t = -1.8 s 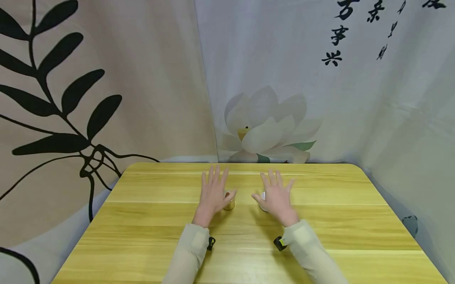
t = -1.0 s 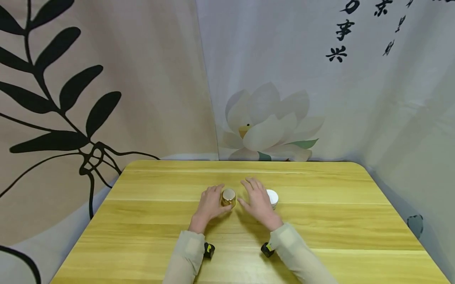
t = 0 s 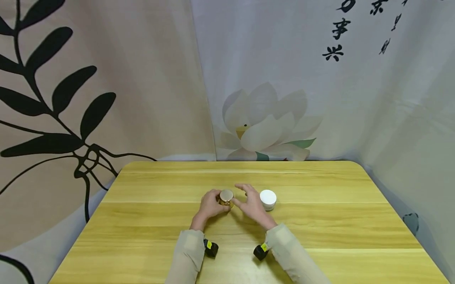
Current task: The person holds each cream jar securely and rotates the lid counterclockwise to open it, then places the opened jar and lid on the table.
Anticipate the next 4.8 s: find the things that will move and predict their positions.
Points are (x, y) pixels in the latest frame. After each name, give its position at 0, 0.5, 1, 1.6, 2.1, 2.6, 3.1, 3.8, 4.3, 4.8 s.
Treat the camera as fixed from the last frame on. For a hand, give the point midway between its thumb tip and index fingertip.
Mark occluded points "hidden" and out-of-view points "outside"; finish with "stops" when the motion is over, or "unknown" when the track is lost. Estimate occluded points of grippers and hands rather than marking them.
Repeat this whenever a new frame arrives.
gold cream jar body: (225, 202) (226, 197) (233, 193) (244, 187) (245, 188) (245, 190) stops
gold jar lid: (226, 196) (227, 192) (235, 187) (248, 179) (250, 179) (250, 181) (249, 182) stops
left hand: (223, 202) (227, 198) (234, 195) (243, 188) (246, 190) (246, 191) stops
right hand: (229, 192) (234, 190) (236, 184) (241, 179) (243, 179) stops

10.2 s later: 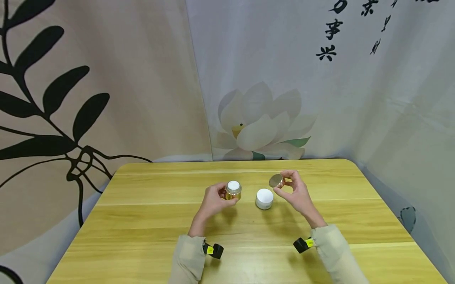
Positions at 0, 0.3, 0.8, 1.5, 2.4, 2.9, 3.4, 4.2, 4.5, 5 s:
gold cream jar body: (232, 191) (232, 191) (232, 192) (227, 191) (224, 188) (222, 186) (219, 188) (216, 197) stops
gold jar lid: (277, 181) (284, 183) (288, 188) (288, 199) (292, 206) (288, 211) stops
left hand: (231, 194) (230, 194) (231, 195) (226, 193) (222, 190) (220, 190) (217, 192) (214, 198) stops
right hand: (273, 181) (278, 183) (281, 188) (280, 200) (285, 206) (282, 212) stops

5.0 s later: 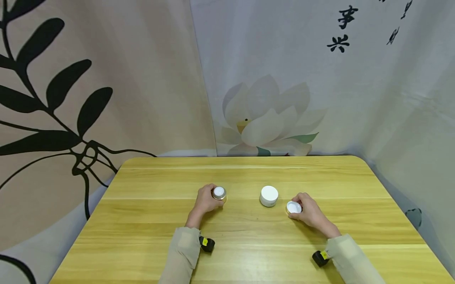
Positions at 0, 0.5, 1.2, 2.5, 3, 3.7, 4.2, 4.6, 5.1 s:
white cream jar body: (268, 200) (268, 200) (268, 200) (267, 197) (263, 191) (264, 178) (261, 175) stops
white jar lid: (269, 193) (269, 193) (269, 193) (268, 190) (265, 184) (265, 171) (264, 166) stops
left hand: (217, 197) (223, 186) (257, 191) (264, 195) (261, 189) (261, 177) stops
right hand: (287, 208) (287, 208) (286, 208) (285, 208) (285, 194) (271, 174) (258, 167) stops

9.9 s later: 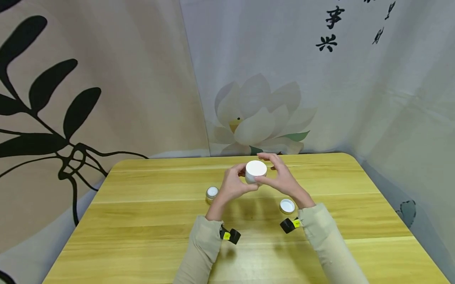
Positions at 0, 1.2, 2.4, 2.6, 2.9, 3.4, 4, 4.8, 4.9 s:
white jar lid: (256, 168) (255, 169) (277, 167) (279, 170) (277, 174) (272, 179) (267, 191) (266, 199) (266, 199)
left hand: (252, 176) (251, 177) (246, 177) (246, 177) (246, 176) (246, 176) (245, 177) (244, 180) (243, 181)
right hand: (252, 167) (250, 170) (272, 167) (273, 169) (272, 174) (264, 178) (259, 191) (257, 199) (257, 199)

